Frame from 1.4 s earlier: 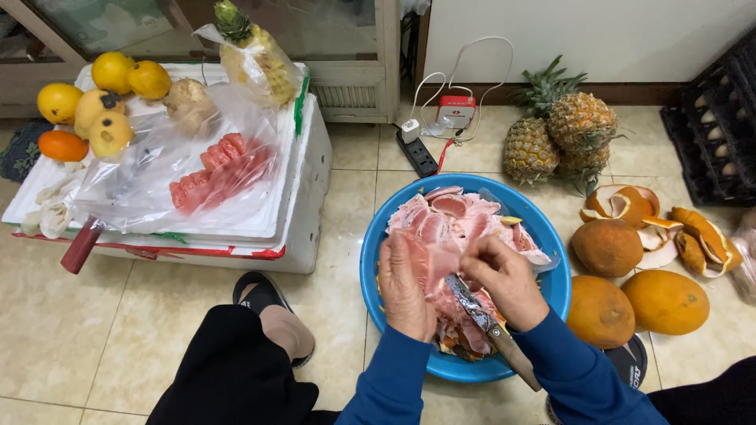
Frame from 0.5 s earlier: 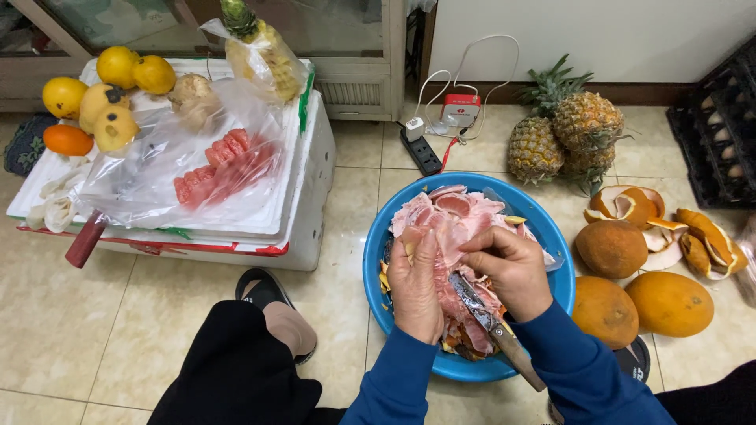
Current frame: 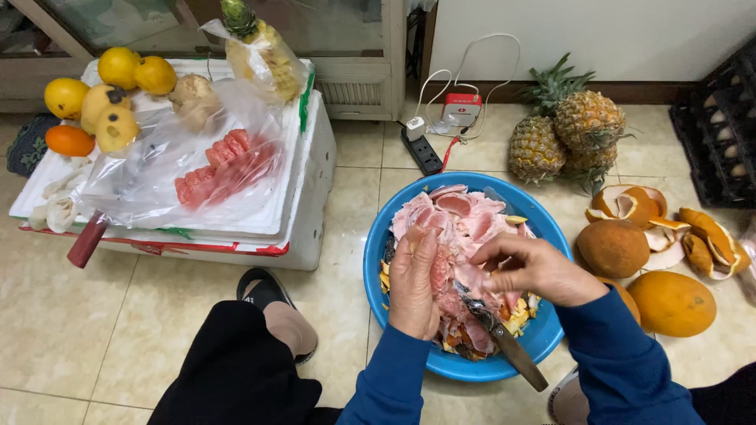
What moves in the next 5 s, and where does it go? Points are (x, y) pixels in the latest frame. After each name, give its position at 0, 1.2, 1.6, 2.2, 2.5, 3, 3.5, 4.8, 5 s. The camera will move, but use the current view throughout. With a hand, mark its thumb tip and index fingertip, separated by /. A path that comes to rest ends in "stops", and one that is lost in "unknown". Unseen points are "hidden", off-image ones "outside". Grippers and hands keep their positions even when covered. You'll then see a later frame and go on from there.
peeled pink pomelo segment: (439, 269) (417, 263) (404, 259) (390, 255) (403, 257) (413, 262) (403, 258) (449, 263) (452, 263)
left hand: (429, 234)/(429, 235) (406, 235)/(406, 224) (390, 229)/(398, 227) (367, 223)/(385, 221) (381, 227)/(395, 226) (397, 233)/(402, 234) (385, 229)/(393, 224) (442, 239)/(438, 230) (452, 241)/(437, 233)
right hand: (486, 289)/(477, 262) (460, 299)/(461, 296) (463, 314)/(470, 315) (472, 280)/(484, 278) (416, 292)/(418, 270) (427, 293)/(431, 292) (430, 319)/(436, 322) (456, 261)/(458, 256) (465, 259)/(467, 253)

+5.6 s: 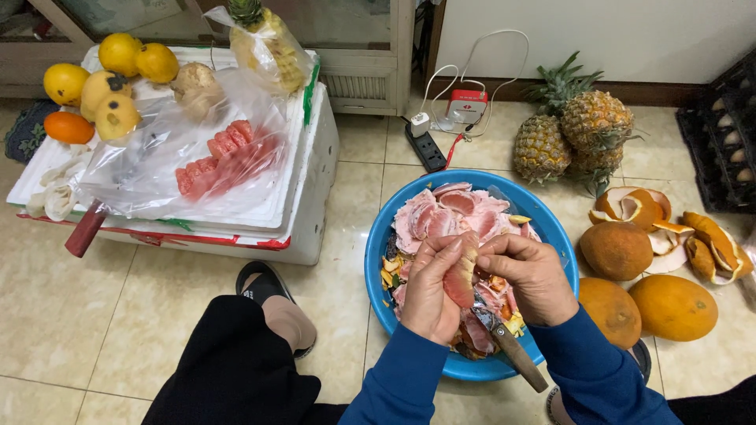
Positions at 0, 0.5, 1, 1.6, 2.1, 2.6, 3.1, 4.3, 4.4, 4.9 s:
left hand: (455, 241)/(449, 241) (457, 244)/(452, 245) (451, 238)/(445, 234) (449, 240)/(444, 241) (447, 244)/(442, 247) (453, 241)/(456, 245) (443, 238)/(444, 239) (435, 237)/(436, 237) stops
right hand: (479, 261)/(480, 255) (473, 264)/(474, 258) (475, 266)/(471, 257) (474, 271)/(475, 260) (474, 276)/(477, 267) (468, 261)/(471, 254) (476, 262)/(474, 253) (469, 271)/(470, 262) (468, 272)/(469, 264) (462, 275)/(464, 265)

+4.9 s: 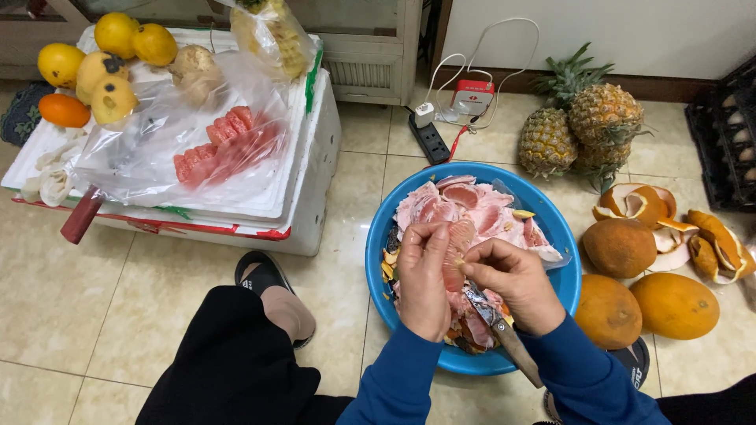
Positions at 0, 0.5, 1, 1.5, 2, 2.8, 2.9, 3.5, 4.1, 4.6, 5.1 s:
peeled pink pomelo segment: (457, 255) (466, 242) (461, 255) (463, 259) (456, 257) (456, 251) (459, 251) (474, 252) (464, 253) (470, 250) (473, 250)
left hand: (438, 227)/(440, 232) (464, 235)/(461, 232) (442, 230)/(442, 226) (447, 229)/(450, 226) (438, 228)/(440, 226) (439, 225)/(443, 224) (443, 232)/(449, 227) (460, 241)/(462, 234) (445, 233)/(449, 225) (455, 237)/(459, 230) (458, 240)/(461, 233)
right hand: (466, 271)/(468, 261) (472, 260)/(476, 261) (472, 271)/(470, 266) (470, 279)/(471, 271) (470, 281)/(476, 276) (464, 281)/(468, 276) (472, 281)/(473, 279) (490, 262)/(490, 264) (480, 281)/(480, 281) stops

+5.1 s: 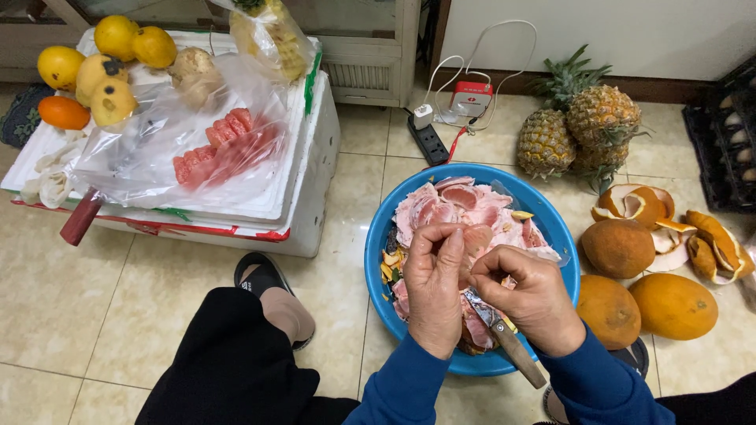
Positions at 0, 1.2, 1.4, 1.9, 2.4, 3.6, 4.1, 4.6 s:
peeled pink pomelo segment: (472, 250) (475, 250) (471, 249) (460, 245) (456, 245) (440, 254) (447, 258) (450, 260)
left hand: (457, 240)/(461, 234) (462, 240)/(462, 234) (455, 241)/(457, 236) (441, 239)/(443, 232) (438, 237)/(440, 231) (409, 220)/(436, 214) (431, 222)/(441, 214) (433, 219)/(450, 215)
right hand: (478, 284)/(479, 283) (473, 283)/(475, 280) (476, 283)/(477, 282) (469, 279)/(472, 276) (466, 277)/(472, 276) (489, 261)/(506, 262) (455, 283)/(449, 269) (493, 259)/(494, 257)

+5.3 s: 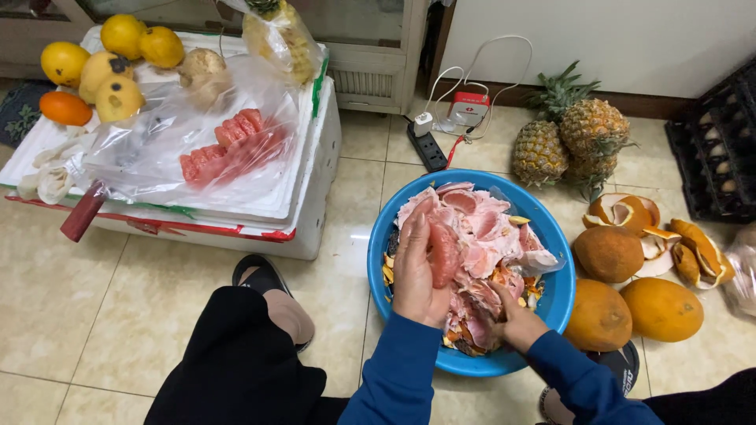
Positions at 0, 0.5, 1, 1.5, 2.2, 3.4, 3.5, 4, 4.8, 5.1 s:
peeled pink pomelo segment: (442, 250) (438, 254) (378, 231) (210, 138) (220, 145) (228, 161) stops
knife with brown wooden handle: (491, 309) (491, 277) (481, 289) (482, 287) (474, 283) (481, 281) (492, 286) (514, 279) (483, 272) (484, 286)
left hand: (418, 219)/(432, 199) (415, 218)/(436, 204) (363, 208)/(361, 185) (203, 113)/(196, 105) (226, 132)/(208, 133) (218, 129)/(206, 110) (241, 120)/(232, 94) (423, 233)/(422, 223) (445, 250)/(442, 258) (443, 249)/(438, 257)
right hand: (495, 333)/(492, 283) (494, 300)/(500, 252) (481, 313)/(490, 263) (494, 261)/(497, 260) (481, 259)/(486, 257) (492, 310)/(500, 263) (487, 312)/(507, 264) (498, 289)/(517, 248) (474, 309)/(477, 263) (491, 289)/(506, 255)

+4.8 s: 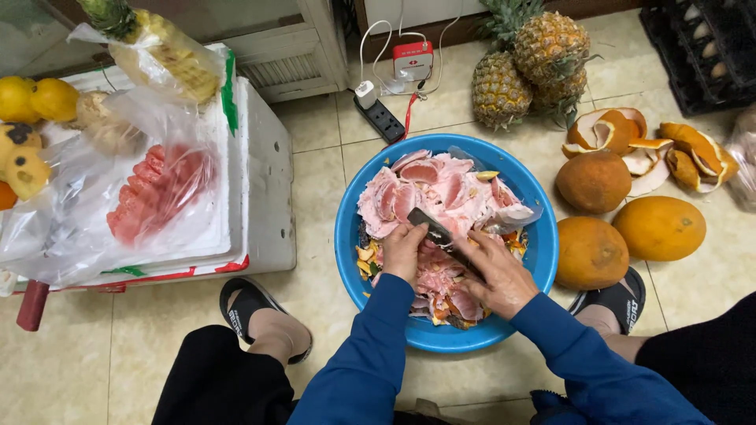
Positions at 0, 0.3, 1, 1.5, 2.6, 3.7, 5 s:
knife with brown wooden handle: (455, 250) (460, 263) (452, 257) (455, 257) (499, 232) (494, 360) (446, 292)
pomelo wedge with pale pink pith: (400, 201) (400, 201) (400, 201) (400, 201) (423, 175) (414, 275) (399, 238)
left hand: (422, 226)/(421, 235) (417, 227)/(414, 237) (406, 223)/(404, 230) (413, 224)/(412, 231) (429, 175)/(430, 161) (386, 252)/(401, 228) (388, 229)/(387, 211)
right hand: (461, 284)/(453, 235) (474, 259)/(484, 218) (462, 273)/(461, 237) (455, 292)/(456, 241) (489, 252)/(486, 223) (495, 401)/(485, 311) (451, 322)/(437, 245)

